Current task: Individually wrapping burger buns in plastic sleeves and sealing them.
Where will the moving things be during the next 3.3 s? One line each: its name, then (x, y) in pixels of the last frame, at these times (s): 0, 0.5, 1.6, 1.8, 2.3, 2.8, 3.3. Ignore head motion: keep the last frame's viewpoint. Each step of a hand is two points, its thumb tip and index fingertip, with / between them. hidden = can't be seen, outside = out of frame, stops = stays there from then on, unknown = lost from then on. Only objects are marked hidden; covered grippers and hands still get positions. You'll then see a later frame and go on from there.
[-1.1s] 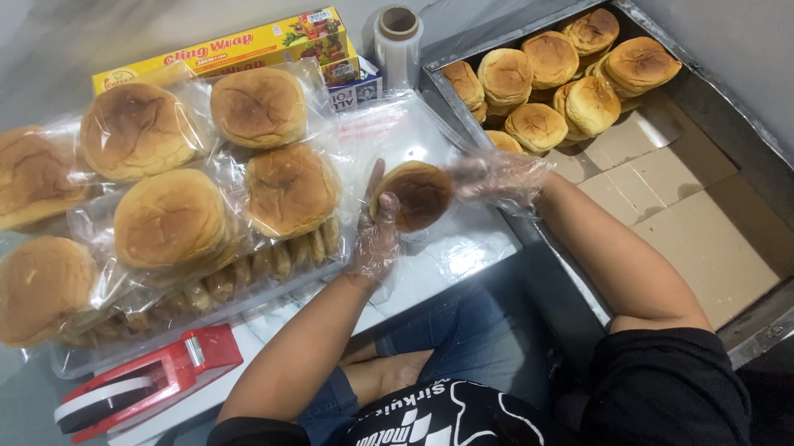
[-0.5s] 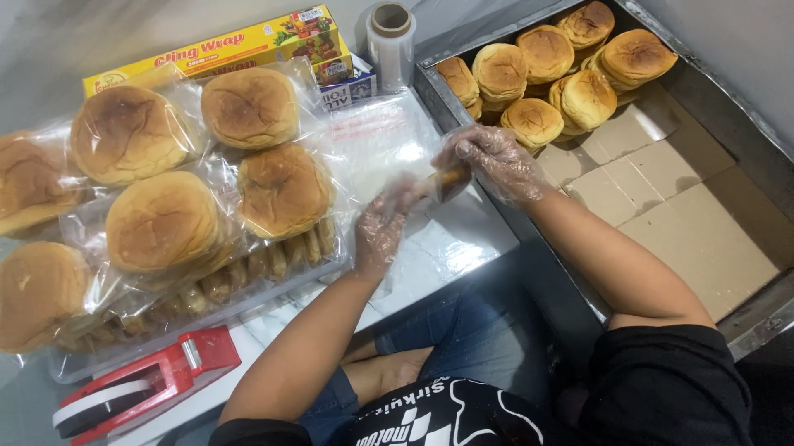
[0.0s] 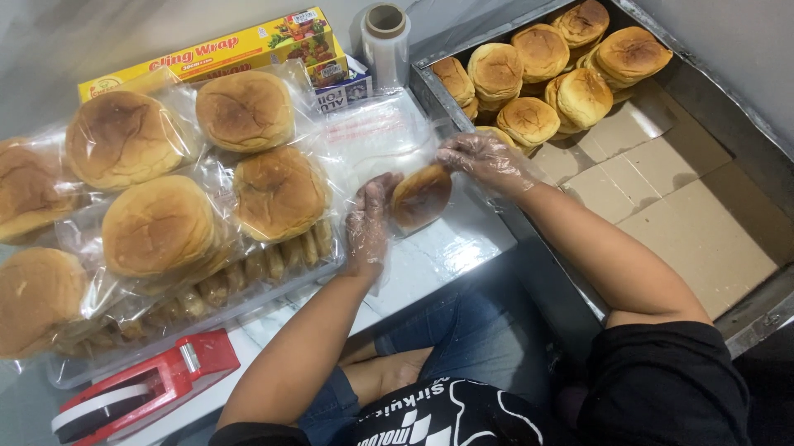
burger bun in clear plastic sleeve: (421, 197) (438, 195) (448, 159) (441, 169) (439, 180) (432, 178) (428, 180)
left hand: (371, 184)/(390, 172) (389, 185)/(408, 183) (407, 200)/(400, 189) (421, 203)/(393, 171) (397, 192)/(398, 186) (393, 188)/(395, 179) (394, 196)/(397, 192)
right hand: (436, 146)/(434, 148) (447, 134)/(444, 148) (495, 101)/(484, 114) (478, 115)/(472, 129) (454, 133)/(449, 138) (461, 119)/(457, 133) (451, 136)/(451, 145)

